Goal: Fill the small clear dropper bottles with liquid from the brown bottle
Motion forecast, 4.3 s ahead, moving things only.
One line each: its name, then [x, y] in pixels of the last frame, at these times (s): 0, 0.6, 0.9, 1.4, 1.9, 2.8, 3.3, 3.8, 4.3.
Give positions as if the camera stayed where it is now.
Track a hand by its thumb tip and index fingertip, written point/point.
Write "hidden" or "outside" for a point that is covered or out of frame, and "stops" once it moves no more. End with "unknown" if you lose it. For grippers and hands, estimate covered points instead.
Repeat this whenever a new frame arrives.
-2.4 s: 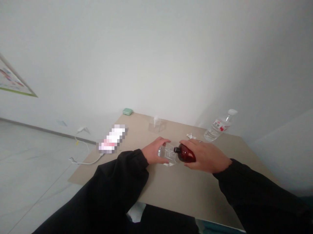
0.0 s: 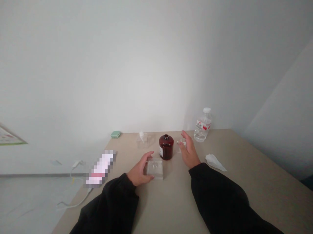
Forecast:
crumpled white tissue: [215, 162] [215, 162] [215, 162] [211, 159] [207, 157] [171, 161] [149, 163] [156, 165] [193, 162]
right hand: [180, 143]/[182, 131] [190, 151]/[182, 147] [187, 152]/[179, 148] [205, 152]/[204, 146] [212, 158]/[208, 157] unknown

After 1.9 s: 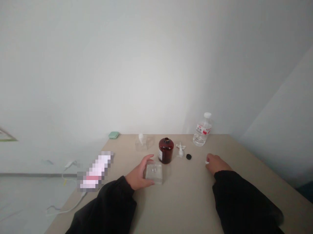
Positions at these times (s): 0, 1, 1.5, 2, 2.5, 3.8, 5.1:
white dropper cap: [181, 151] [181, 151] [181, 151] [181, 151] [181, 151] [165, 152] [155, 164]
crumpled white tissue: [207, 162] [172, 166] [149, 168] [156, 169] [193, 167] [200, 175] [200, 175]

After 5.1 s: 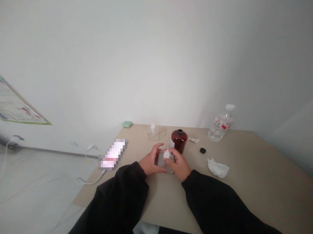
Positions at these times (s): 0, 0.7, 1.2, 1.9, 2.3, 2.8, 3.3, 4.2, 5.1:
left hand: [167, 173]/[163, 144] [169, 172]/[169, 149] stops

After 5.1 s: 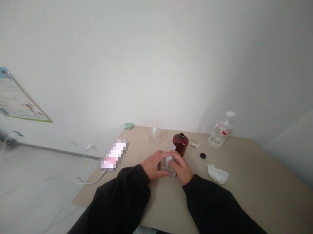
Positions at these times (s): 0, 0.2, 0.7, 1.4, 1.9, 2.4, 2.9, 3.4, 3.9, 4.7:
small clear square bottle: [167, 166] [167, 166] [167, 166] [167, 165] [167, 165] [167, 165] [167, 164] [167, 164] [166, 166] [165, 130]
white dropper cap: [169, 158] [169, 157] [169, 158] [169, 158] [169, 158] [169, 158] [169, 157] [169, 157] [167, 159] [163, 122]
left hand: [170, 177]/[171, 154] [170, 176]/[171, 154] [170, 176]/[171, 155] [170, 177]/[171, 155] [170, 176]/[172, 155] [170, 177]/[172, 155] [170, 173]/[172, 154] [170, 175]/[162, 144] [168, 176]/[161, 143] [143, 143]/[144, 143]
right hand: [168, 160]/[167, 153] [167, 161]/[167, 154] [168, 160]/[168, 154] [167, 160]/[167, 154] [168, 160]/[166, 155] [166, 161]/[165, 155] [167, 160]/[164, 153] [169, 160]/[171, 151] [168, 163]/[163, 156] [165, 123]/[164, 121]

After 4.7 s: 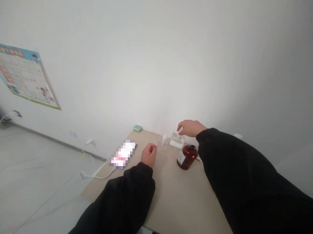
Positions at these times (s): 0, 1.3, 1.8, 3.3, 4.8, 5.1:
brown bottle: [187, 157] [187, 157] [187, 157] [179, 163] [179, 171] [179, 172]
small clear square bottle: [178, 140] [172, 148] [172, 147] [175, 147] stops
white dropper cap: [179, 132] [173, 141] [173, 140] [175, 142] stops
crumpled white tissue: [224, 190] [224, 190] [224, 190] [224, 190] [192, 165] [200, 164]
left hand: [156, 148]/[157, 149] [158, 150]/[159, 149] [158, 150]/[159, 149] [185, 177]/[178, 151] [183, 186]/[183, 160] [183, 185]/[182, 159]
right hand: [180, 133]/[179, 131] [175, 141]/[173, 140] [175, 141]/[174, 139] [180, 170]/[188, 153] [197, 174]/[190, 176] [202, 168]/[197, 165]

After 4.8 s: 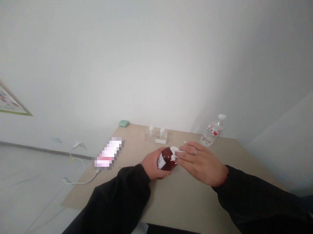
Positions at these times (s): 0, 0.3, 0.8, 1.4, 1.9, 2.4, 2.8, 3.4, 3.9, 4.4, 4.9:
brown bottle: [167, 159] [167, 161] [167, 157] [164, 150] [162, 152] [174, 151] [182, 142] stops
small clear square bottle: [150, 135] [150, 135] [150, 135] [150, 135] [150, 135] [150, 135] [150, 135] [150, 135] [150, 134] [147, 138] [167, 158]
crumpled white tissue: [175, 153] [184, 151] [178, 147] [214, 151] [220, 163] stops
left hand: [170, 174]/[169, 149] [169, 173]/[168, 147] [170, 169]/[168, 147] [168, 160]/[160, 141] [168, 160]/[155, 141] [158, 150]/[158, 140] [150, 142]/[143, 132] [157, 139]/[144, 125] [155, 138]/[143, 125] [151, 142]/[139, 130] [167, 168]/[161, 145]
right hand: [180, 161]/[174, 164] [186, 154]/[182, 152] [178, 150]/[177, 141] [217, 154]/[214, 148] [163, 171]/[167, 144] [170, 160]/[175, 141] [176, 147]/[185, 137] [178, 145]/[189, 134] [185, 145]/[193, 136] [191, 146]/[196, 137] [172, 159]/[173, 151]

